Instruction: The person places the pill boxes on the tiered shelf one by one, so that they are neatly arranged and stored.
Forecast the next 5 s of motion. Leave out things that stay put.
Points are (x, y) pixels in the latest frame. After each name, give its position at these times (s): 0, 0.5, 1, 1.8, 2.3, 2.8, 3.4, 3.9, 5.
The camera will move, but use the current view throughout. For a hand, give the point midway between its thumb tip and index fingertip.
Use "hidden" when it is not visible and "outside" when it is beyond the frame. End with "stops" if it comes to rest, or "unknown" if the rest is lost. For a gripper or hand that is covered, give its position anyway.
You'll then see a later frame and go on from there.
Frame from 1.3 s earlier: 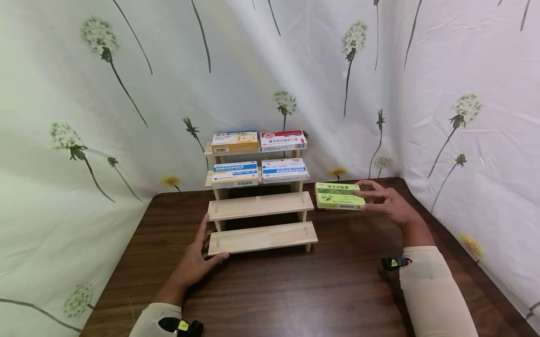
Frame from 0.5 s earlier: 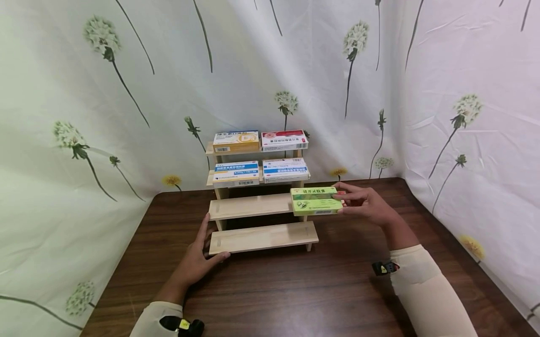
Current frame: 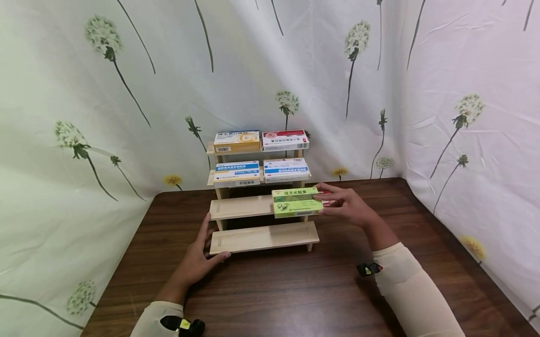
green pill box: (297, 202) (278, 206) (261, 206) (240, 206) stops
right hand: (306, 205) (285, 208) (268, 208) (245, 206) (242, 206) (243, 206) (249, 203) (261, 204) (292, 206)

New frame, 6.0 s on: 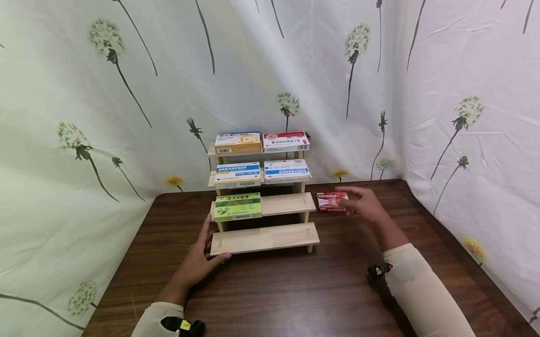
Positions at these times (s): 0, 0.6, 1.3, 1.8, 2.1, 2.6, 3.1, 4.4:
small red pill box: (333, 201) (333, 201) (333, 201) (333, 201) (333, 201) (334, 201) (334, 202) (343, 192)
right hand: (326, 195) (331, 190) (332, 193) (331, 197) (329, 199) (331, 201) (331, 201) (342, 194)

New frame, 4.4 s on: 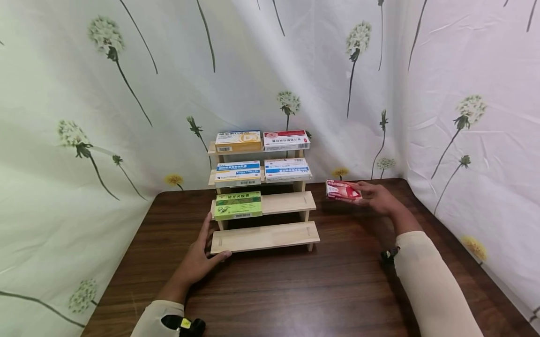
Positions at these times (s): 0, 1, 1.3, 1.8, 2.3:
small red pill box: (343, 191) (334, 195) (327, 196) (310, 197) (295, 200)
right hand: (342, 193) (335, 197) (329, 198) (313, 201) (298, 203)

